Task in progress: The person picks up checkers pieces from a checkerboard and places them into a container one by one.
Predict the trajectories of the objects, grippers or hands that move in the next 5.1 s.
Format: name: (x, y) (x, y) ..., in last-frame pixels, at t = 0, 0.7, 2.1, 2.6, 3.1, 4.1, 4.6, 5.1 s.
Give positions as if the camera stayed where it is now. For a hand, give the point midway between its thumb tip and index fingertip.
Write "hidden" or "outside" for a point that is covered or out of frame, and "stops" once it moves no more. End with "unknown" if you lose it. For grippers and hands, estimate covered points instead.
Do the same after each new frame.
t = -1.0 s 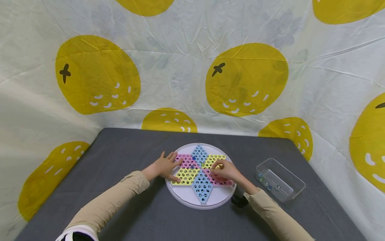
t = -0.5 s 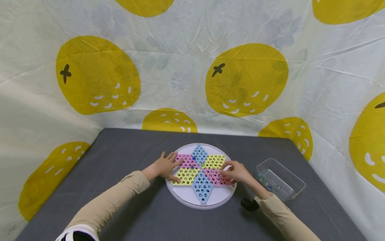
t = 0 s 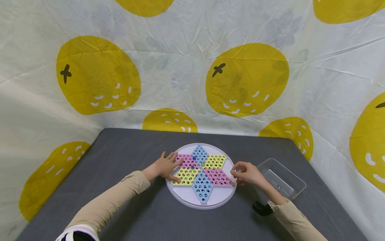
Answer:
green glass marble: (232, 172) (248, 173) (273, 168) hidden hidden hidden hidden hidden
right hand: (236, 173) (252, 174) (278, 169) (280, 169) (278, 169) (271, 169) (260, 170) (249, 170)

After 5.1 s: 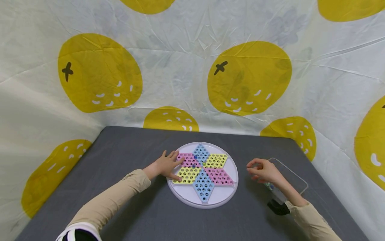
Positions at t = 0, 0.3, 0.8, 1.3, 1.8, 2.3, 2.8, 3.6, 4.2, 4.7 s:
right hand: (251, 170) (244, 169) (234, 170) (225, 169) (218, 168) (211, 164) (208, 164) stops

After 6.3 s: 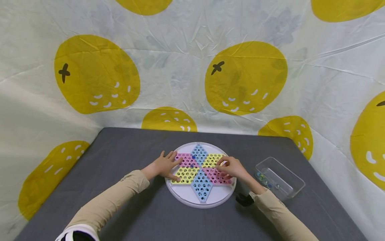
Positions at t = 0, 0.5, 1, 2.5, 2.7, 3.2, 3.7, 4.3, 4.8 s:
yellow glass marble: (216, 167) (227, 169) (237, 169) (270, 163) (273, 163) (270, 170) stops
right hand: (221, 168) (232, 171) (241, 171) (274, 164) (277, 164) (280, 165) (277, 165) (270, 165) (260, 165)

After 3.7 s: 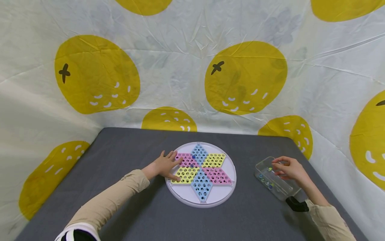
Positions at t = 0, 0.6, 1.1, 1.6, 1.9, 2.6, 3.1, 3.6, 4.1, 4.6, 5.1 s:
right hand: (277, 165) (270, 165) (260, 165) (250, 164) (244, 163) (231, 162) (221, 160) (211, 159) (207, 157) (201, 157) (198, 158)

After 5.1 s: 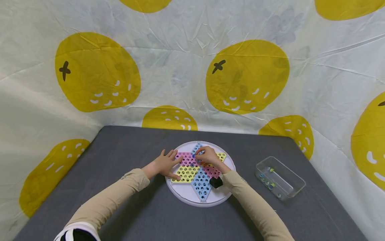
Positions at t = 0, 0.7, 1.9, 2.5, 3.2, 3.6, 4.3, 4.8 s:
blue glass marble: (194, 156) (194, 156) (195, 156) (201, 159) (210, 159) (220, 162) (240, 163) (254, 164)
right hand: (199, 157) (198, 157) (199, 157) (204, 160) (214, 161) (225, 164) (245, 165) (258, 166)

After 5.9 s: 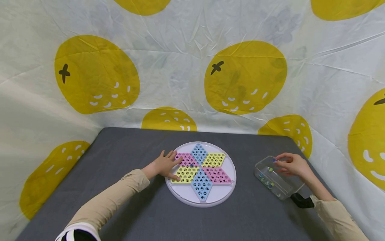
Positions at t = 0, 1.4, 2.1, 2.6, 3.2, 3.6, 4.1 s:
blue glass marble: (274, 159) (275, 181) stops
right hand: (279, 162) (275, 163) (264, 164) (250, 165) (231, 166) (219, 166) (208, 166)

